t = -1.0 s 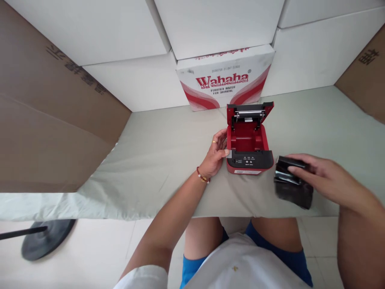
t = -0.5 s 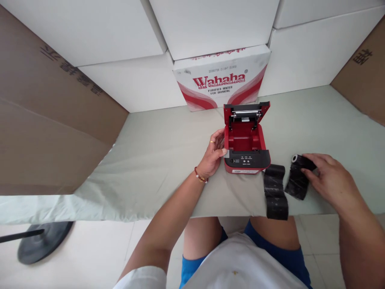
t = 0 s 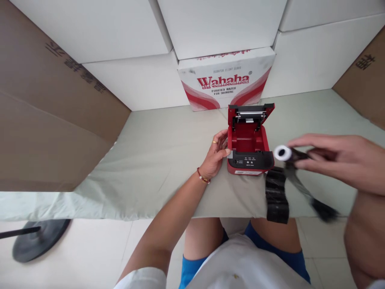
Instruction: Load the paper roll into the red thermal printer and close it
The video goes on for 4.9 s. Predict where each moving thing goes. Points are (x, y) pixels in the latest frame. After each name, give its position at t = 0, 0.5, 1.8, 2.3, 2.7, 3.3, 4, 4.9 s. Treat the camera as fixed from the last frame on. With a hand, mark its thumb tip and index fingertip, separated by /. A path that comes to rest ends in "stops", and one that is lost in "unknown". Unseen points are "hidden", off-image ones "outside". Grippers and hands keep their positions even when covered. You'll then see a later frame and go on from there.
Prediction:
black paper roll with shorter tail: (291, 154) (247, 138) hidden hidden hidden hidden (244, 143) (320, 146)
left hand: (231, 150)/(227, 131) (239, 165)/(242, 153) (247, 170)/(252, 162) (242, 171)/(245, 152) (221, 151)/(228, 137) (231, 154)/(216, 124) (225, 147)/(209, 142) (218, 146)/(208, 146)
right hand: (293, 167)/(286, 155) (249, 136)/(244, 129) (275, 143)/(260, 143) (257, 169)/(252, 143) (257, 162)/(251, 146) (264, 169)/(255, 163) (251, 139)/(248, 140) (313, 153)/(315, 147)

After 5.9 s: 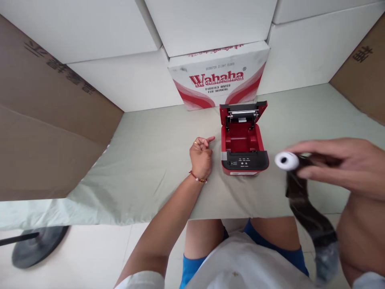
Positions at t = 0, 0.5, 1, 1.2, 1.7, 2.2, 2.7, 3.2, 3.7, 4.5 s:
black paper roll with longer tail: (299, 163) (243, 138) (238, 140) (238, 139) (238, 141) hidden hidden hidden hidden (237, 142)
black paper roll with shorter tail: (297, 176) (288, 190) stops
left hand: (216, 142)/(204, 146) (217, 152)/(210, 144) (219, 157)/(222, 152) (232, 167)/(237, 162) (238, 169)/(242, 163) (236, 169)/(242, 162) (236, 167)/(243, 159) (224, 159)/(219, 138) (222, 151)/(210, 123) (223, 152)/(221, 130)
right hand: (291, 160)/(286, 146) (245, 138)/(239, 132) (240, 139)/(235, 134) (240, 138)/(234, 132) (269, 97)/(263, 97) (262, 140)/(250, 136) (260, 149)/(247, 146) (250, 167)/(243, 155) (258, 169)/(249, 164) (246, 136)/(243, 139)

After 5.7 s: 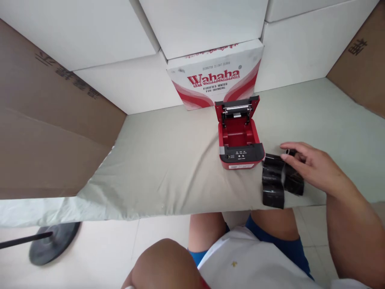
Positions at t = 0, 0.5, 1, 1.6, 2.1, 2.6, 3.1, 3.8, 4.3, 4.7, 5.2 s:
black paper roll with shorter tail: (294, 161) (295, 155) (268, 147) (234, 137) stops
right hand: (281, 154)/(279, 149) (295, 158)/(290, 149) unknown

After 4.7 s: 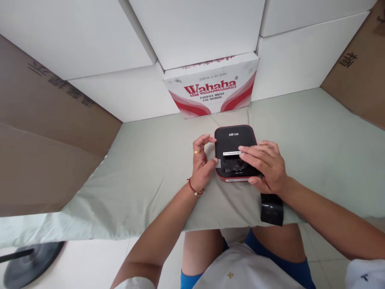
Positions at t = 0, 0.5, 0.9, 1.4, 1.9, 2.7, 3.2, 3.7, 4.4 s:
black paper roll with longer tail: (272, 205) (272, 205) (272, 205) (272, 205) (272, 205) (272, 205) (266, 174) (242, 147) (228, 145)
black paper roll with shorter tail: (232, 149) (232, 149) (232, 149) (231, 148) (254, 154) (303, 167) stops
left hand: (218, 159)/(209, 136) (221, 161)/(208, 130) (218, 158)/(214, 132) (212, 147)/(216, 139) (213, 145)/(215, 140) (216, 156)/(215, 142) (216, 156)/(215, 142) (216, 156)/(214, 143) (215, 152)/(214, 144)
right hand: (249, 182)/(238, 155) (244, 192)/(238, 178) (236, 159)/(237, 160) (238, 146)/(236, 145) unknown

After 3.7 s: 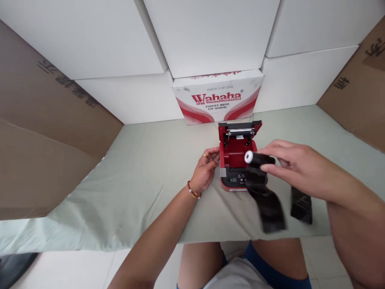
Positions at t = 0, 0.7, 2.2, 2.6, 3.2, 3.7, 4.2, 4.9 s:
black paper roll with longer tail: (260, 160) (234, 154) hidden hidden hidden (238, 156) (235, 153) (238, 162)
left hand: (219, 164)/(218, 150) (218, 159)/(217, 151) (231, 185)/(241, 174) (216, 176)/(218, 151) (224, 170)/(213, 145) (226, 170)/(215, 139) (224, 168)/(220, 143) (224, 169)/(222, 144)
right hand: (263, 163)/(255, 158) (243, 154)/(236, 152) (252, 182)/(247, 157) (249, 178)/(244, 159) (259, 194)/(249, 186) (256, 198)/(250, 188) (244, 153)/(242, 153) (244, 157)/(241, 154)

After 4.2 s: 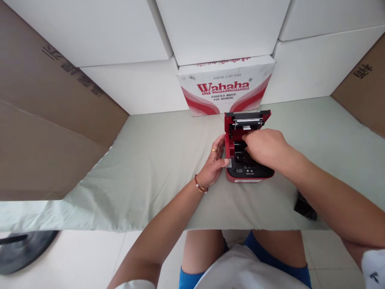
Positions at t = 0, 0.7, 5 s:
black paper roll with longer tail: (240, 147) (243, 156) (280, 138)
left hand: (230, 161)/(225, 136) (230, 161)/(228, 137) (252, 184)/(261, 172)

